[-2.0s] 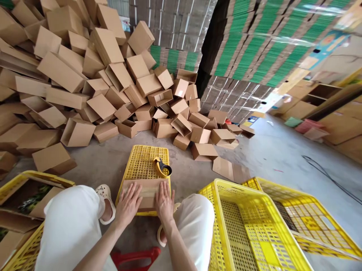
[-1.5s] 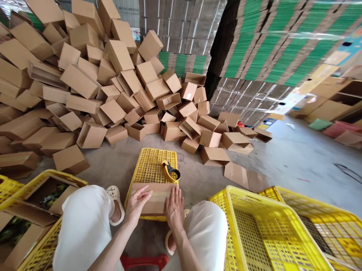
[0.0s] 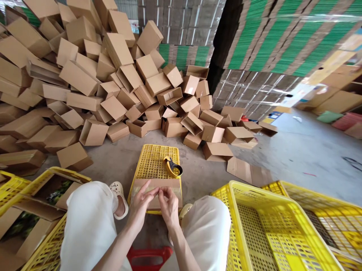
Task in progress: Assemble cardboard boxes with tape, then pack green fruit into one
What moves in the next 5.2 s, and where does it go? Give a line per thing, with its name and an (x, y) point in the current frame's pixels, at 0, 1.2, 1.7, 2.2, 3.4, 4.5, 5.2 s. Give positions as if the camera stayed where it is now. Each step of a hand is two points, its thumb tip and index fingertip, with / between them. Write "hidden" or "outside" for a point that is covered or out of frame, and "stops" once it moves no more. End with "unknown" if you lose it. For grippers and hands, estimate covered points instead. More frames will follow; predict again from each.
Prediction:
taped brown cardboard box: (156, 195) (155, 194) (156, 193) (160, 190) (158, 190) (160, 189) (162, 190)
left hand: (153, 193)/(149, 179) (139, 190)/(135, 186) (138, 187)/(137, 186) (149, 186)/(149, 175) (151, 170)/(154, 167) (156, 172)/(155, 167) (163, 181)/(156, 168)

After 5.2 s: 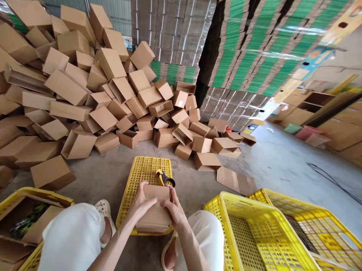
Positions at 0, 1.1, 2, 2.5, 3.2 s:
right hand: (165, 203)/(164, 184) (160, 193)/(165, 187) (160, 191)/(164, 186) (164, 189)/(164, 185) (159, 204)/(158, 192)

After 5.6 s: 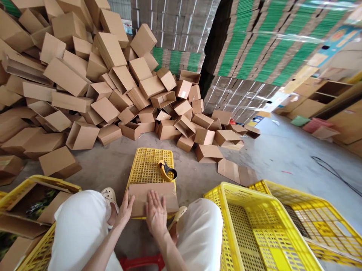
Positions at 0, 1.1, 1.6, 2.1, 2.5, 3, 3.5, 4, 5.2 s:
taped brown cardboard box: (153, 199) (152, 200) (153, 200) (153, 202) (151, 197) (146, 197) (144, 202) (145, 202) (142, 197)
left hand: (133, 196)/(130, 186) (149, 203)/(155, 192) (137, 198)/(136, 188) (134, 199)/(130, 187) (150, 192)/(146, 177) (146, 178)/(147, 175) (142, 178)/(146, 176) (151, 181)/(149, 176) (135, 185)/(133, 176)
right hand: (148, 202)/(148, 192) (159, 204)/(160, 194) unknown

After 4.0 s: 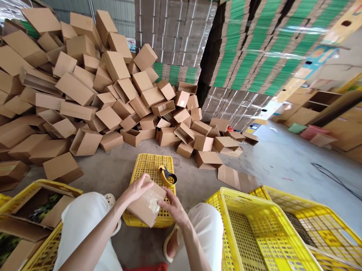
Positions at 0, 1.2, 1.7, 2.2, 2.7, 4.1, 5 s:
taped brown cardboard box: (147, 202) (144, 198) (149, 197) (152, 196) (153, 196) (151, 196) (153, 198)
left hand: (152, 183)/(150, 178) (137, 186)/(135, 178) (144, 179)/(141, 173) (143, 177)/(145, 173) (143, 178)/(146, 176) (142, 178)/(144, 176) (163, 195)/(159, 178)
right hand: (160, 199)/(159, 188) (150, 179)/(155, 184) (154, 190)/(160, 179) (141, 216)/(142, 196) (147, 196)/(146, 182) (149, 204)/(146, 184) (163, 199)/(162, 191)

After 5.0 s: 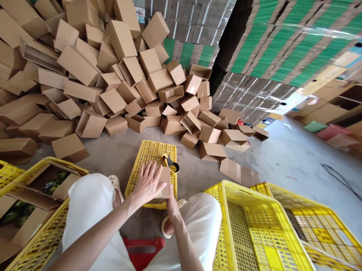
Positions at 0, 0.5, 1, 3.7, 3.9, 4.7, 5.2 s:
taped brown cardboard box: (157, 185) (144, 184) (156, 189) stops
left hand: (166, 184)/(163, 167) (137, 176)/(138, 162) (143, 182)/(137, 173) unknown
right hand: (166, 187)/(166, 180) (164, 190)/(159, 189) (175, 193)/(178, 189) (180, 185)/(175, 183) (176, 186)/(177, 181) (159, 186)/(163, 175) (177, 192)/(176, 187)

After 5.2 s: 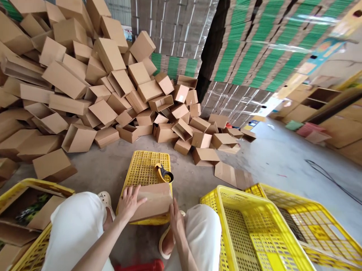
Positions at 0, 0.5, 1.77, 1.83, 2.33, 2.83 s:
taped brown cardboard box: (147, 202) (146, 228) (145, 228) (145, 219) (151, 189) (151, 190)
right hand: (170, 203)/(170, 198) (146, 190)/(151, 185) (161, 193)/(154, 190) (164, 190)/(156, 185) (161, 192)/(166, 178) (156, 192)/(164, 173)

